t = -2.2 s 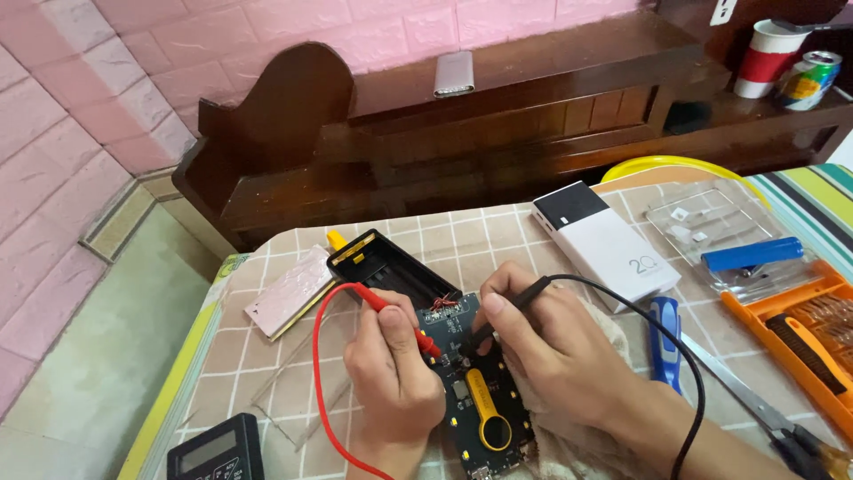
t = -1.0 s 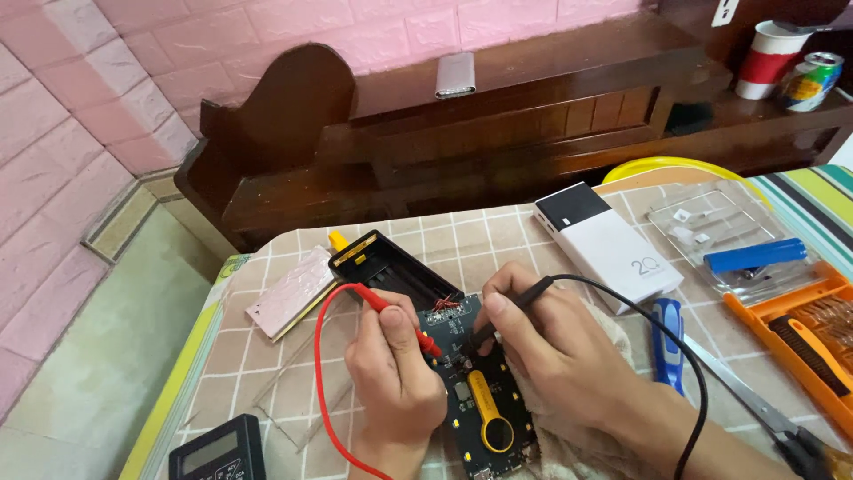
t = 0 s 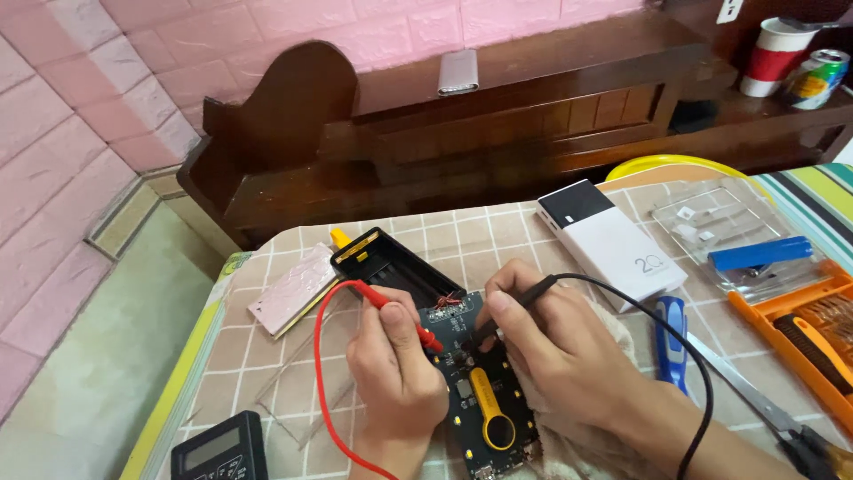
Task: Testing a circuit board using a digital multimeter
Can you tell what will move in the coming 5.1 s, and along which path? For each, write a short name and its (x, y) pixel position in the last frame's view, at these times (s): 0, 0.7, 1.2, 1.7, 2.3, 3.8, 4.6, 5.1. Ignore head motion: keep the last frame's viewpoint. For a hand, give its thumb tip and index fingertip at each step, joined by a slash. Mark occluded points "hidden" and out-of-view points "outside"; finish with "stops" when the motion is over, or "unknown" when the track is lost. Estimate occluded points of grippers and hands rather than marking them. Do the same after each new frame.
red multimeter probe: (399, 315) (399, 315) (399, 314) (398, 315) (386, 321) (453, 325) (468, 328) (459, 326)
black multimeter probe: (510, 311) (510, 310) (509, 310) (511, 311) (513, 316) (530, 309) (523, 310) (523, 309)
left hand: (388, 309)/(417, 314) (390, 308)/(418, 319) (389, 308)/(418, 319) (388, 309)/(416, 319) (370, 310)/(405, 322) (446, 307)/(466, 345) (463, 312)/(480, 353) (454, 310)/(467, 355)
right hand: (489, 293)/(487, 324) (489, 294)/(488, 325) (491, 292)/(489, 322) (490, 293)/(489, 324) (492, 294)/(491, 329) (505, 285)/(517, 327) stops

